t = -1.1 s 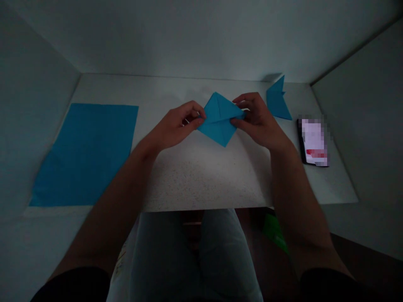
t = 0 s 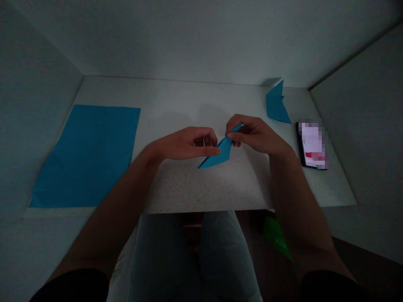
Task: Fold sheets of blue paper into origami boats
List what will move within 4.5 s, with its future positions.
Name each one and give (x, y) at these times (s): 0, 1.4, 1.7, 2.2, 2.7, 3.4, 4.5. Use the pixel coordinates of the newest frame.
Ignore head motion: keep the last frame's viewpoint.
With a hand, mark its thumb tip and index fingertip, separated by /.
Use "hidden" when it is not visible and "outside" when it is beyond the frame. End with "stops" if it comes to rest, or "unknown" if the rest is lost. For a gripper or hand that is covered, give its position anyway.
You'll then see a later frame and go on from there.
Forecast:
blue origami paper boat: (222, 150) (217, 142) (218, 141) (224, 147) (221, 145) (216, 153) (219, 137)
left hand: (219, 154)/(214, 150) (213, 148)/(217, 130) (209, 142)/(215, 127) (205, 147)/(208, 144) (220, 140)/(215, 125) (215, 143)/(208, 140) (189, 138)/(185, 137)
right hand: (226, 138)/(229, 135) (222, 151)/(213, 119) (221, 143)/(213, 121) (224, 153)/(219, 134) (218, 140)/(221, 135) (217, 146)/(222, 147) (241, 133)/(246, 132)

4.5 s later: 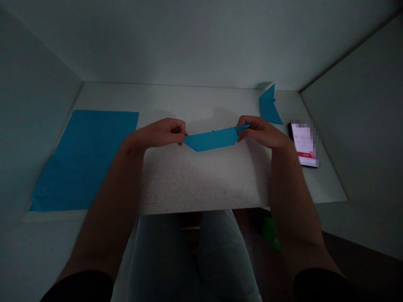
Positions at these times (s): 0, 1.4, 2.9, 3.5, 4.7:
blue origami paper boat: (213, 139) (219, 142) (285, 112) (287, 115) (287, 115)
blue paper sheet: (89, 159) (89, 159) (89, 159) (112, 158) (209, 170)
left hand: (186, 141)/(182, 139) (205, 153)/(195, 155) (199, 118)/(197, 122) (139, 165)/(126, 148) (173, 187)/(174, 188)
right hand: (235, 135)/(240, 134) (237, 113)/(238, 129) (283, 131)/(293, 118) (251, 159)/(250, 152) (248, 181)/(249, 191)

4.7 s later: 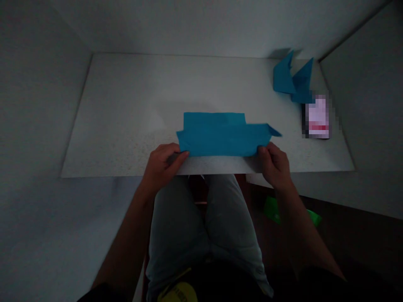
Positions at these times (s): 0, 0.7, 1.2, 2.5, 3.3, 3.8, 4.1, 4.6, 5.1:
blue paper sheet: (220, 136) (216, 137) (213, 123) (216, 125) (215, 126) (216, 99) (219, 91) (217, 105) (217, 111)
left hand: (186, 152)/(187, 155) (208, 146)/(208, 126) (204, 126)/(196, 108) (206, 129)/(209, 91) (209, 126)/(201, 111) (206, 101)/(198, 97) (201, 96)/(195, 94) (197, 93)/(198, 93) (206, 105)/(205, 104)
right hand: (258, 148)/(258, 159) (213, 148)/(205, 128) (221, 129)/(217, 109) (226, 115)/(229, 99) (227, 114)/(232, 96) (234, 100)/(231, 100) (233, 102)/(236, 91) (236, 96)/(237, 96) (236, 102)/(230, 100)

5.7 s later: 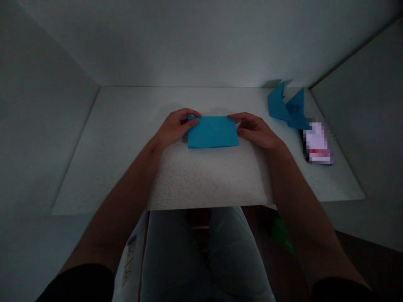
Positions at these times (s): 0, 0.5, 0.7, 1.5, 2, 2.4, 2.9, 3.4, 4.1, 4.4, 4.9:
blue paper sheet: (213, 132) (210, 133) (210, 134) (220, 147) (214, 133) (216, 142) stops
left hand: (199, 121)/(200, 118) (201, 118)/(200, 120) (204, 124)/(204, 121) (208, 125)/(204, 119) (198, 118)/(191, 113) (204, 133)/(207, 126) (208, 140)/(213, 127) (212, 149)/(216, 138) (208, 151)/(217, 142) (207, 140)/(214, 132) (208, 143)/(199, 131)
right hand: (233, 133)/(227, 120) (232, 132)/(226, 123) (231, 128)/(230, 127) (230, 131)/(232, 132) (234, 125)/(238, 125) (226, 129)/(227, 125) (223, 136)/(217, 134) (225, 136)/(221, 133) (225, 156)/(222, 141) (228, 138)/(229, 138) (230, 143)/(238, 135)

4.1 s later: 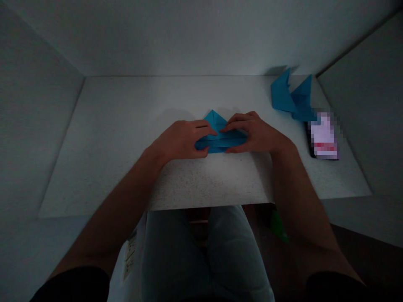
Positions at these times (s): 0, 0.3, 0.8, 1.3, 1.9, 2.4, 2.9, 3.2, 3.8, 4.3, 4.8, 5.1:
blue paper sheet: (217, 136) (216, 136) (215, 137) (216, 133) (223, 124) (226, 122) (205, 108) (219, 133) (223, 147) (218, 146) (204, 123) (204, 122)
left hand: (205, 147)/(215, 137) (205, 135)/(212, 126) (206, 138)/(196, 125) (205, 138)/(196, 126) (204, 141)/(205, 102) (205, 124)/(201, 113) (192, 110)/(180, 96) (204, 134)/(201, 108) (203, 131)/(205, 121) (198, 128)/(198, 123) (181, 112)/(189, 113) (183, 112)/(188, 109)
right hand: (223, 151)/(220, 135) (227, 133)/(229, 132) (230, 137)/(238, 129) (235, 123)/(242, 123) (246, 104)/(253, 109) (247, 103)/(254, 109) (247, 100)/(248, 103) (231, 117)/(233, 113) (220, 138)/(213, 133) (216, 139)/(212, 134) (230, 145)/(225, 130) (230, 139)/(227, 130)

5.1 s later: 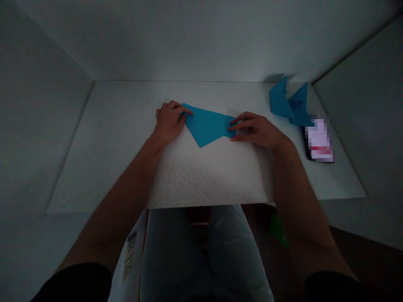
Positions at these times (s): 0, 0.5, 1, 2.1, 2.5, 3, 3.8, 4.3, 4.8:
blue paper sheet: (206, 125) (206, 125) (211, 129) (222, 152) (222, 158) (226, 190) (217, 145) (216, 151) (225, 149)
left hand: (186, 115)/(191, 112) (188, 118)/(188, 110) (194, 125)/(187, 106) (205, 157)/(205, 138) (203, 167)/(208, 155) (198, 201)/(206, 193) (192, 152)/(188, 147) (199, 166)/(200, 164) (220, 160)/(222, 143)
right hand: (231, 141)/(228, 132) (232, 133)/(228, 128) (231, 132)/(232, 130) (243, 151)/(248, 145) (246, 166)/(239, 157) (240, 206)/(240, 185) (237, 149)/(241, 142) (236, 166)/(235, 159) (237, 162)/(238, 150)

